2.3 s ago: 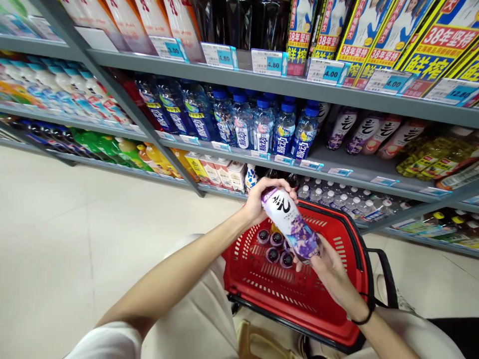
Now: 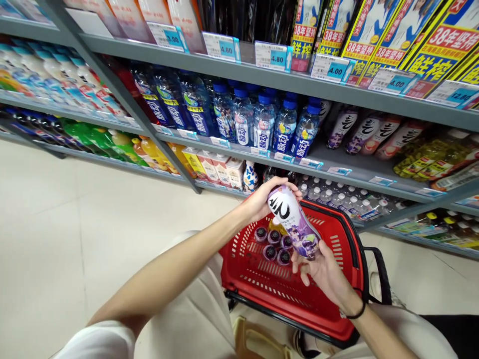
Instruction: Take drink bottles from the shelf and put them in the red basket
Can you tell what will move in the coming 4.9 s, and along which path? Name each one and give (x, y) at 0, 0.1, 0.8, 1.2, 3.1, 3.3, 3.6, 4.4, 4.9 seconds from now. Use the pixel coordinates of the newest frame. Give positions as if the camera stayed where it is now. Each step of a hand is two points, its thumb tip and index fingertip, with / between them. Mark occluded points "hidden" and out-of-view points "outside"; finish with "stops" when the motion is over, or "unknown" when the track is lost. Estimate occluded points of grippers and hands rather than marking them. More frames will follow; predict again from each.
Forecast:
purple and white grape drink bottle: (293, 221) (294, 223) (299, 222) (292, 224) (257, 248) stops
left hand: (288, 179)/(296, 190) (288, 178)/(297, 190) (289, 182)/(298, 193) (285, 181)/(294, 193) (273, 249)/(270, 243) unknown
right hand: (316, 242)/(298, 251) (310, 249)/(303, 243) (302, 254)/(320, 231) (320, 244)/(299, 246) (317, 280)/(318, 266) (316, 282)/(317, 268) (313, 282)/(313, 268) (308, 276)/(309, 265) (303, 278)/(305, 269)

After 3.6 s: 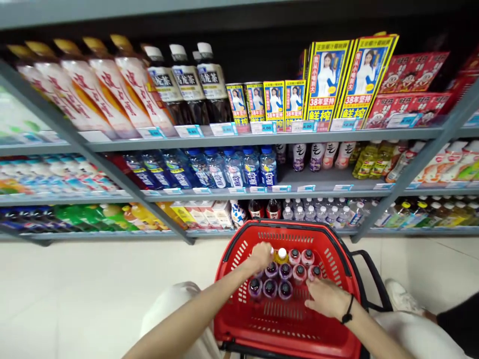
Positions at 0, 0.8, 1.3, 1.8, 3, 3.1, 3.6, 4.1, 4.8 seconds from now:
blue Mizone drink bottle: (268, 168) (269, 169) (269, 170) (280, 163) (274, 251) (275, 253) (273, 247) (281, 257) (276, 257)
left hand: (275, 253)/(271, 251) (277, 163)/(263, 155) (276, 162)/(262, 156) (290, 167)/(274, 153) (273, 240)/(269, 218) (276, 248)/(272, 222) (278, 246)/(271, 220) (271, 254)/(270, 218) (263, 235)/(262, 213)
right hand: (308, 304)/(308, 289) (301, 298)/(302, 287) (297, 302)/(300, 293) (296, 274)/(293, 269) (287, 257)/(270, 273) (288, 257)/(272, 273) (286, 255)/(280, 256) (293, 260)/(284, 302) (290, 259)/(269, 285)

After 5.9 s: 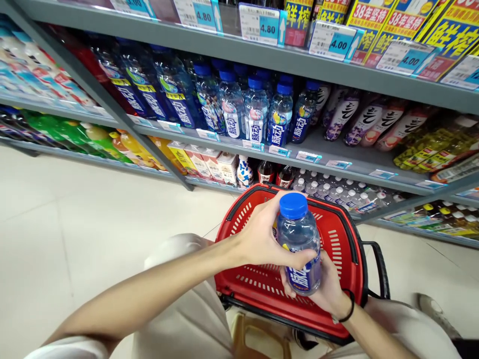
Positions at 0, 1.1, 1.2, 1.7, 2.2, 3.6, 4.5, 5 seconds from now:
blue Mizone drink bottle: (299, 245) (297, 243) (297, 243) (297, 231) (294, 228) (286, 226) (291, 228) (283, 233)
left hand: (313, 257)/(304, 205) (308, 244)/(300, 203) (307, 244)/(300, 202) (298, 207)/(288, 182) (285, 179)/(292, 186) (270, 183)/(274, 185) (274, 182)/(276, 184) (266, 185)/(272, 182)
right hand: (312, 246)/(282, 253) (310, 246)/(291, 268) (311, 246)/(291, 268) (324, 249)/(294, 267) unknown

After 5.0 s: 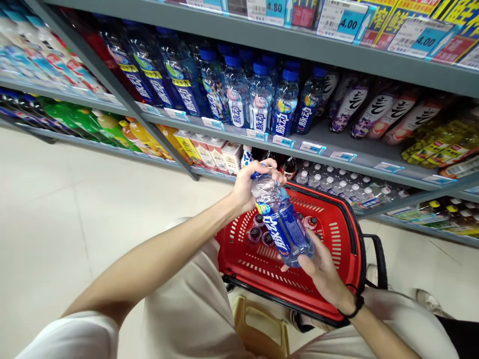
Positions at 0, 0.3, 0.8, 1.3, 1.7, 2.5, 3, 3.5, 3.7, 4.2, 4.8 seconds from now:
blue Mizone drink bottle: (283, 217) (282, 219) (280, 222) (282, 225) (281, 227) (281, 227) (281, 227) (283, 225) (282, 224) (282, 224) (292, 235)
left hand: (268, 170)/(273, 167) (268, 168)/(274, 170) (269, 172)/(274, 175) (269, 173)/(276, 176) (269, 173)/(277, 176) (269, 173)/(277, 176) (270, 174)/(277, 177) (272, 172)/(279, 176) (273, 175)/(281, 178) (278, 181)/(285, 181) (296, 234)/(299, 219)
right hand: (298, 254)/(295, 226) (293, 261)/(297, 226) (287, 268)/(297, 230) (286, 271)/(297, 232) (284, 276)/(297, 233) (284, 276)/(297, 233) (284, 276)/(297, 234) (283, 271)/(303, 233) (282, 267)/(302, 231) (281, 264)/(299, 227) (296, 263)/(294, 233)

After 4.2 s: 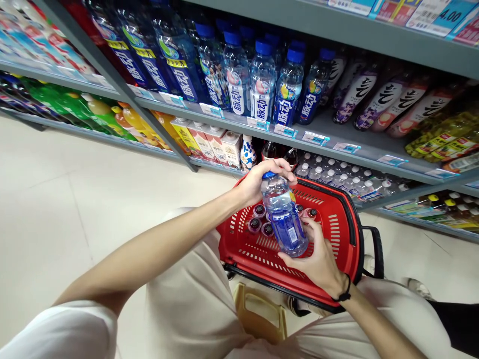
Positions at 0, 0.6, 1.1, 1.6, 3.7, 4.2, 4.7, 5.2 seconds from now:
blue Mizone drink bottle: (284, 214) (289, 227) (301, 240) hidden hidden hidden hidden hidden
blue Mizone drink bottle: (288, 90) (288, 90) (288, 90) (288, 90) (303, 205) (303, 205) (294, 219) (296, 213)
left hand: (281, 171)/(288, 171) (297, 225)/(300, 211) (314, 251)/(313, 242) (298, 250)/(298, 248) (317, 185)/(314, 157) (317, 192)/(321, 155) (306, 184)/(309, 167) (309, 183)/(310, 169)
right hand: (282, 254)/(301, 219) (296, 253)/(294, 224) (320, 234)/(321, 229) (322, 226)/(322, 219) (317, 219)/(294, 236) (312, 228)/(305, 217) (309, 247)/(288, 232) (296, 249)/(305, 225)

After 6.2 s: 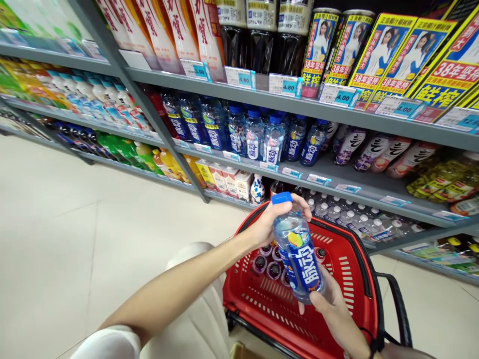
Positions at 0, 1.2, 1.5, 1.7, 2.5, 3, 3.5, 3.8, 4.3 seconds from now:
left hand: (292, 206)/(305, 209) (292, 211)/(318, 216) (294, 213)/(321, 214) (286, 203)/(318, 213) (290, 200)/(307, 210) (283, 206)/(293, 206) (276, 190)/(292, 199) (274, 188)/(296, 197) (280, 191)/(282, 210)
right hand: (310, 291)/(311, 263) (326, 261)/(298, 281) (328, 263)/(297, 291) (321, 273)/(295, 296) (314, 279)/(327, 258) (331, 262)/(300, 274) (314, 284)/(323, 253) (313, 282)/(334, 256) (306, 284)/(306, 255)

